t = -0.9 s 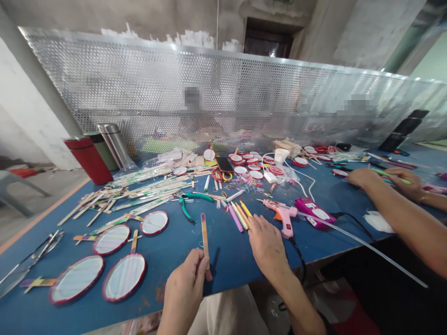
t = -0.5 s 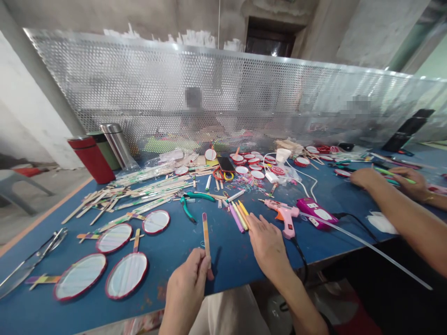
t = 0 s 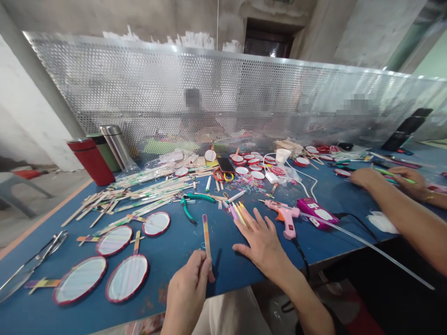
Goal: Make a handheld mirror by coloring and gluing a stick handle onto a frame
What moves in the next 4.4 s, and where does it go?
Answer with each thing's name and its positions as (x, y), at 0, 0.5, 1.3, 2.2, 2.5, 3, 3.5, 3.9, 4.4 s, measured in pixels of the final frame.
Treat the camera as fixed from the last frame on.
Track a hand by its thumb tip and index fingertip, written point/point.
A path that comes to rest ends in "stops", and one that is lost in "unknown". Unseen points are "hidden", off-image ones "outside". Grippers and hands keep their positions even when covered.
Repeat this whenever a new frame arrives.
pale yellow marker: (242, 212) (249, 215) (250, 217) (250, 217) (249, 215) (249, 219) stops
bright yellow marker: (244, 210) (253, 215) (253, 215) (250, 210) (250, 209) (252, 211) (255, 212) (254, 214) (254, 219)
right hand: (234, 244)/(234, 220) (228, 250)/(231, 232) (231, 253)/(229, 244) (255, 218)/(252, 222) (254, 215)/(253, 220) (259, 217)/(257, 216) (261, 219)/(260, 204) (261, 222)/(253, 219) (262, 219)/(259, 210)

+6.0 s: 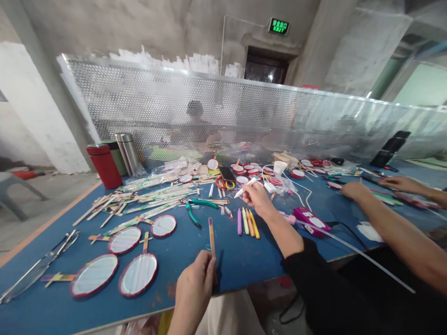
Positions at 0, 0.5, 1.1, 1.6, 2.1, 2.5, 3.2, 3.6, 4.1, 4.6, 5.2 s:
colored wooden craft stick: (213, 249) (213, 249) (212, 249) (212, 249) (210, 247) (210, 247) (209, 247) (210, 247) (201, 243) (203, 240) (190, 240)
white marker with green end: (245, 188) (249, 204) (237, 258) (240, 255) (233, 244) (240, 164) hidden hidden hidden hidden hidden
teal marker: hidden hidden hidden (284, 205) (284, 205) (284, 205) (280, 201) (278, 199) (243, 229) (229, 259) (214, 271)
translucent marker cap: hidden hidden hidden hidden hidden hidden hidden hidden (231, 247) (213, 270) (219, 247)
left hand: (212, 258)/(213, 271) (212, 258)/(214, 271) (213, 258)/(213, 272) (213, 258)/(214, 272) (211, 257)/(213, 269) (212, 258)/(213, 270) (212, 258)/(213, 269) (211, 258)/(213, 269) (206, 250)/(207, 260) (203, 248)/(205, 254) (195, 245)/(196, 253)
right hand: (240, 186)/(241, 190) (243, 203)/(247, 207) (229, 253)/(227, 257) (231, 249)/(229, 253) (229, 246)/(227, 251) (247, 196)/(241, 185) unknown

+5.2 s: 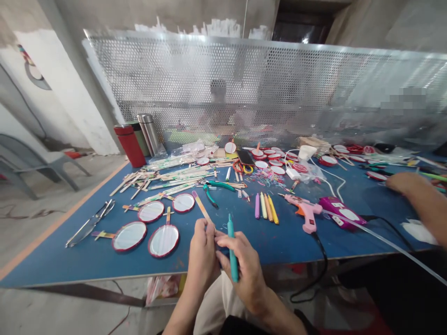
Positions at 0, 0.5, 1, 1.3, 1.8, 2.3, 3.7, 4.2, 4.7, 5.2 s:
colored wooden craft stick: (207, 218) (225, 223) (230, 231) stops
teal marker: (232, 248) (260, 210) (260, 249) (252, 254) (252, 249) stops
translucent marker cap: (236, 228) (241, 213) (248, 191) stops
left hand: (213, 222)/(213, 230) (225, 231)/(226, 241) (229, 240)/(230, 254) stops
right hand: (220, 252)/(215, 245) (249, 215)/(246, 212) (247, 238)/(243, 233) (239, 244)/(240, 245) (240, 238)/(240, 240) stops

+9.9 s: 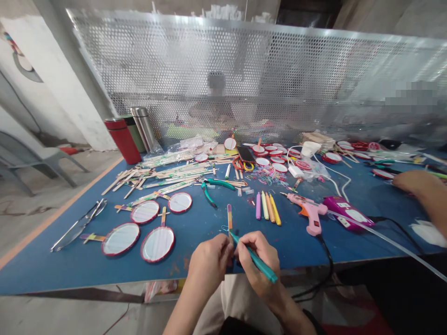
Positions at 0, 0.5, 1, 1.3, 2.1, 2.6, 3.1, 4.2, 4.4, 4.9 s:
teal marker: (254, 258) (254, 259) (256, 259) (256, 258) (256, 257) (252, 258) (256, 257) (280, 208) (281, 205) (287, 207)
right hand: (241, 243)/(240, 248) (241, 245)/(240, 250) (241, 243)/(240, 248) (241, 243)/(240, 248) (242, 242)/(241, 245) (240, 243)/(239, 245) (242, 242)/(242, 244) (286, 204)/(278, 202) (291, 202)/(280, 191) (235, 231)/(228, 236)

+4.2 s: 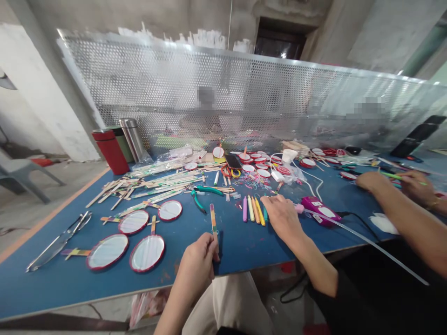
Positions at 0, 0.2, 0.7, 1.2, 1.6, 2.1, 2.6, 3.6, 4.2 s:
colored wooden craft stick: (214, 232) (214, 231) (213, 231) (217, 232) (223, 232) (218, 231) (225, 236) stops
pink hot glue gun: (298, 208) (298, 208) (298, 208) (298, 208) (294, 208) (292, 208) (305, 210) (269, 230) (261, 230)
left hand: (216, 239)/(215, 255) (216, 239)/(215, 254) (215, 242)/(216, 253) (219, 242)/(219, 257) (219, 245)/(217, 258) (216, 242)/(217, 254) (224, 242)/(219, 247) (228, 273)/(231, 254) (226, 267)/(230, 252)
right hand: (269, 206)/(262, 204) (273, 203)/(263, 194) (223, 233)/(217, 239) (219, 238)/(215, 244) (286, 213)/(283, 221) (288, 212)/(294, 220) (295, 216)/(294, 222) (261, 236)/(265, 249) (259, 238)/(263, 251)

